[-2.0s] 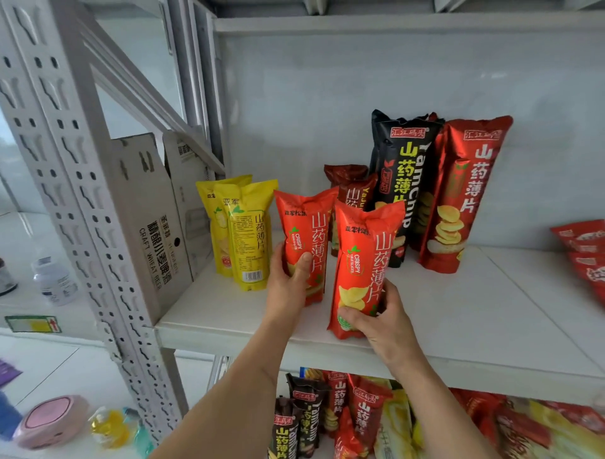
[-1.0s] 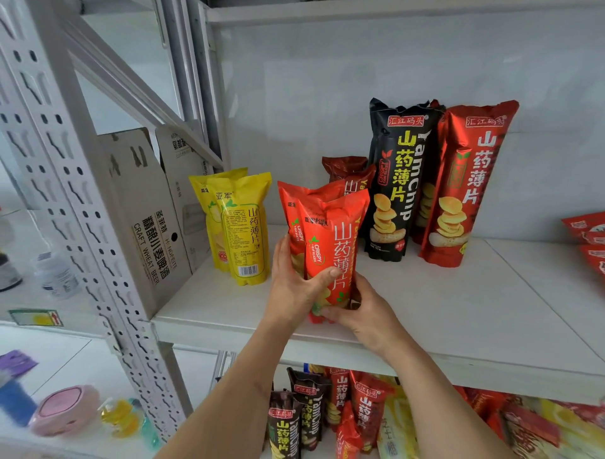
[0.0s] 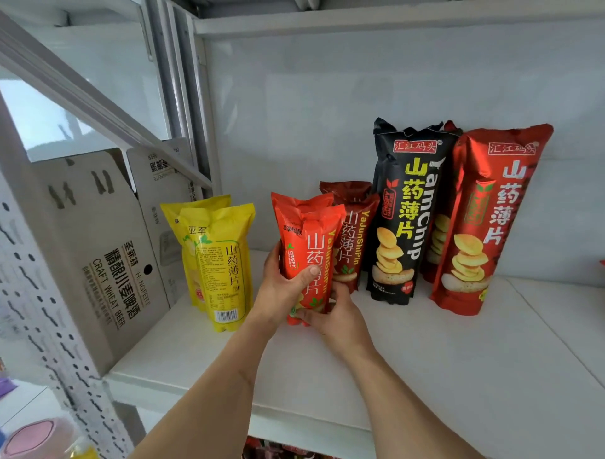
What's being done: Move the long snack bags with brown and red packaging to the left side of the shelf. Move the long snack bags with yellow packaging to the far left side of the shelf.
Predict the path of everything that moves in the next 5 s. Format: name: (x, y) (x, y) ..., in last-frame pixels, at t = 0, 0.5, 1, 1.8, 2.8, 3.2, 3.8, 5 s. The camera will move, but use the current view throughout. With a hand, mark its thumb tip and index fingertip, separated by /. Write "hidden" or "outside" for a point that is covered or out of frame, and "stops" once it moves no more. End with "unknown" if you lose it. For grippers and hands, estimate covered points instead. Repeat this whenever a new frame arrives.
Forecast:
bright red yam chip bag: (285, 222) (286, 210) (286, 205) stops
bright red yam chip bag: (310, 262) (308, 240) (305, 234) (304, 236) stops
yellow yam chip bag: (183, 251) (183, 251) (183, 251) (183, 251) (183, 251) (186, 248) (199, 254) (198, 253)
yellow yam chip bag: (221, 267) (221, 267) (221, 267) (221, 267) (221, 267) (230, 256) (236, 267) (251, 271)
left hand: (324, 269)/(295, 243) (311, 243)/(299, 232) (309, 237)/(296, 226) (302, 271)/(281, 257) (181, 286)/(177, 278) (184, 249)/(179, 247) (196, 259)/(201, 252) (198, 259)/(204, 256)
right hand: (295, 309)/(320, 282) (292, 283)/(314, 270) (299, 279)/(315, 274) (323, 303)/(323, 301) (209, 307)/(245, 270) (201, 306)/(250, 270) (197, 327)/(257, 275) (228, 313)/(262, 279)

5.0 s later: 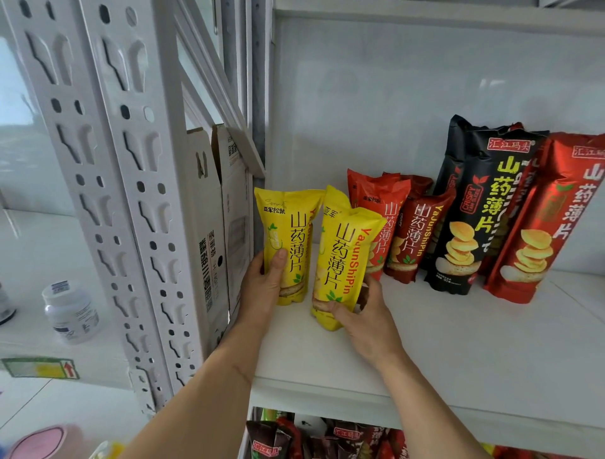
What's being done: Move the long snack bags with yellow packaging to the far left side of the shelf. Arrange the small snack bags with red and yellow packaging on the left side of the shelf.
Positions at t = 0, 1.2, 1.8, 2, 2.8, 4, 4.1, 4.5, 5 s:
yellow yam chip bag: (286, 244) (291, 239) (293, 227) (296, 217) (320, 167) (328, 176) (328, 176) hidden hidden
yellow yam chip bag: (342, 263) (327, 266) (321, 259) (319, 251) (319, 223) stops
left hand: (288, 250)/(284, 247) (285, 250)/(291, 238) (313, 250)/(296, 227) (311, 240)/(295, 221) (318, 213)/(313, 214) (319, 305)/(311, 300) (334, 313)/(327, 307) (454, 338)/(443, 331) outside
right hand: (323, 305)/(349, 271) (310, 310)/(339, 273) (308, 304)/(329, 277) (307, 293)/(325, 271) (307, 257)/(324, 245) (365, 297)/(361, 288) (382, 303)/(379, 292) (514, 346)/(509, 339) outside

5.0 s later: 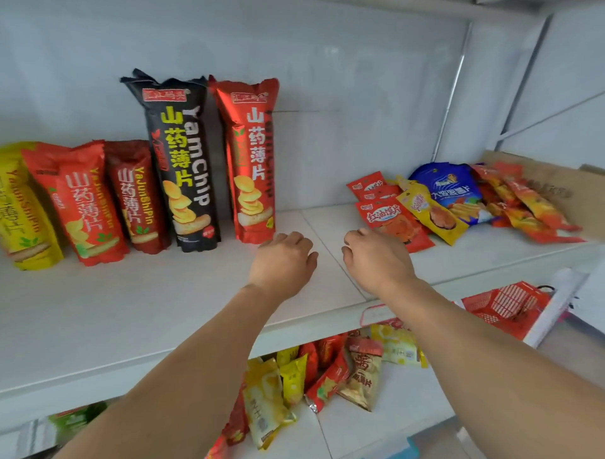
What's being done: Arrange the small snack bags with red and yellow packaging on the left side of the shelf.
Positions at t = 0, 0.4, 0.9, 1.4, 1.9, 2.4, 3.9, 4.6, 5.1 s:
pair of small red snack packets: (394, 221) (394, 221) (389, 231) (398, 232) (388, 229) (378, 228) (366, 205) (343, 204) (348, 187)
small red snack packet: hidden hidden hidden hidden (409, 216) (398, 218) (399, 219) (395, 212) (381, 224)
left hand: (309, 257)/(301, 255) (361, 222)/(354, 218) (376, 203)/(359, 213) (383, 203)/(369, 206) (371, 205)/(367, 203) (361, 205)/(357, 205) (356, 198)/(352, 193) (331, 195)/(325, 191) (340, 185)/(339, 194)
right hand: (347, 242)/(350, 242) (389, 223)/(396, 224) (394, 202)/(396, 201) (417, 186)/(407, 201) (410, 182)/(399, 201) (403, 187)/(404, 190) (393, 193)/(393, 192) (405, 186)/(401, 190) (383, 193)/(389, 202)

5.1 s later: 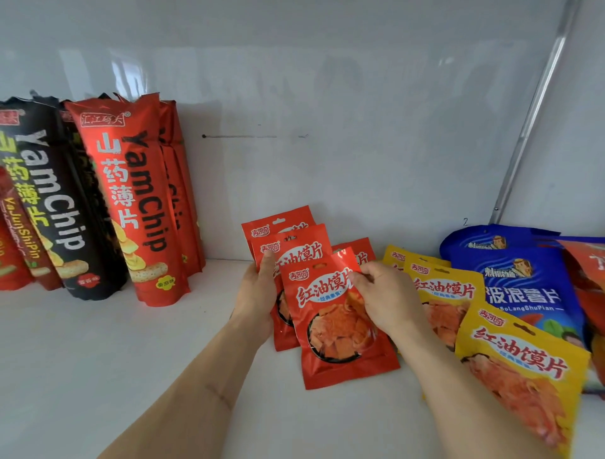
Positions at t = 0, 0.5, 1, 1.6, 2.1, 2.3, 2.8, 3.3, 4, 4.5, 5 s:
pair of small red snack packets: (285, 251) (280, 243) (255, 244) (240, 238) (251, 233) (258, 234) (259, 228) (250, 234) (250, 248) stops
small red snack packet: (336, 320) (313, 314) (289, 310) (280, 299) (281, 258) (284, 254) (275, 249) (254, 258) (244, 259) stops
small red snack packet: (357, 254) (357, 254) (349, 283) (382, 247) (310, 318) (307, 318) (294, 326) (251, 324) (233, 321) (223, 318) (223, 318)
small yellow snack packet: (520, 383) (520, 383) (520, 383) (520, 383) (520, 383) (520, 383) (520, 383) (520, 383) (520, 383) (520, 383) (504, 389)
left hand: (273, 247)/(282, 256) (286, 258)/(280, 254) (264, 257)/(257, 253) (246, 249)/(240, 249) (253, 248)/(247, 252) (274, 253)/(258, 253) (270, 257)/(258, 251) (249, 257)/(239, 252) (226, 264)/(221, 246) (308, 306)/(310, 296) (439, 297)/(410, 285)
right hand: (351, 269)/(359, 286) (346, 261)/(351, 257) (352, 282)/(383, 266) (387, 248)/(407, 234) (312, 313)/(323, 300) (310, 312)/(324, 301) (298, 274)/(318, 269) (261, 286)/(272, 286) (257, 277)/(285, 284) (363, 288)/(380, 297) (524, 389)/(570, 380)

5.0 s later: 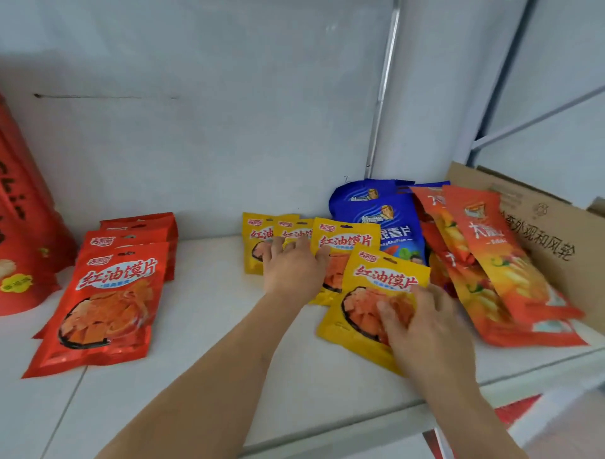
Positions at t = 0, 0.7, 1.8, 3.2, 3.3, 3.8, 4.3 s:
small yellow snack packet: (372, 308) (318, 290) (240, 272) (225, 219) (222, 222) (216, 224) (206, 221)
small yellow snack packet: (342, 251) (305, 229) (223, 211) (207, 199) (205, 199) (199, 203) (189, 200)
small yellow snack packet: (295, 234) hidden (303, 254) (256, 277) (256, 279) (250, 284) (242, 281)
small yellow snack packet: (262, 241) (262, 241) (262, 241) (262, 241) (262, 241) (282, 239) (303, 231)
left hand: (323, 246)/(302, 240) (292, 241)/(299, 244) (210, 246)/(217, 237) (211, 221)/(212, 224) (218, 232)/(212, 227) (204, 238)/(201, 231) (194, 235)/(193, 230)
right hand: (382, 303)/(413, 289) (326, 286)/(336, 264) (294, 252)/(330, 243) (255, 276)/(269, 247) (255, 269)/(269, 248) (282, 240)/(296, 242) (312, 231)/(310, 225)

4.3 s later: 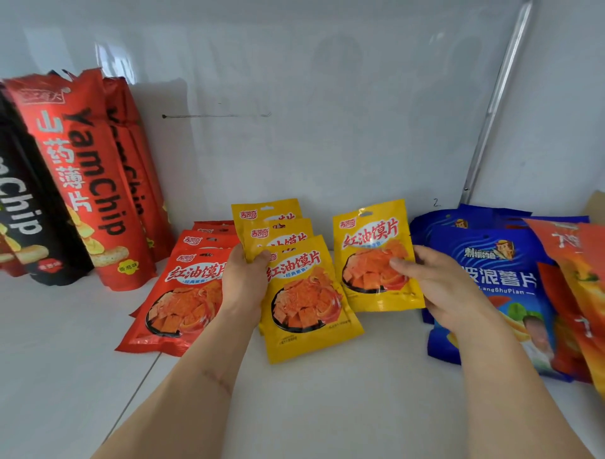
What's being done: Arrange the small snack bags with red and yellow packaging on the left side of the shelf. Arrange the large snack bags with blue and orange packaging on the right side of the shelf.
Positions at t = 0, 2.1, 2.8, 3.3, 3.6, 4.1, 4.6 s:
small yellow snack packet: (279, 234) (291, 239) (285, 244) stops
small yellow snack packet: (267, 212) (287, 227) (291, 232) stops
small yellow snack packet: (304, 299) (297, 250) (284, 255) stops
small yellow snack packet: (376, 257) (278, 314) (272, 313) stops
pair of blue potato chip bags: (492, 279) (492, 279) (492, 279) (492, 279) (482, 294) (479, 293) (412, 291)
left hand: (266, 246)/(265, 241) (268, 255)/(257, 243) (343, 285)/(347, 277) (474, 282)/(448, 256) (448, 275)/(408, 273) (459, 266)/(452, 277) (390, 254)/(390, 261)
right hand: (387, 259)/(385, 251) (287, 281)/(320, 291) (408, 278)/(424, 277) (572, 292)/(575, 286) (518, 292)/(525, 276) (512, 289)/(512, 274) (487, 268)/(489, 258)

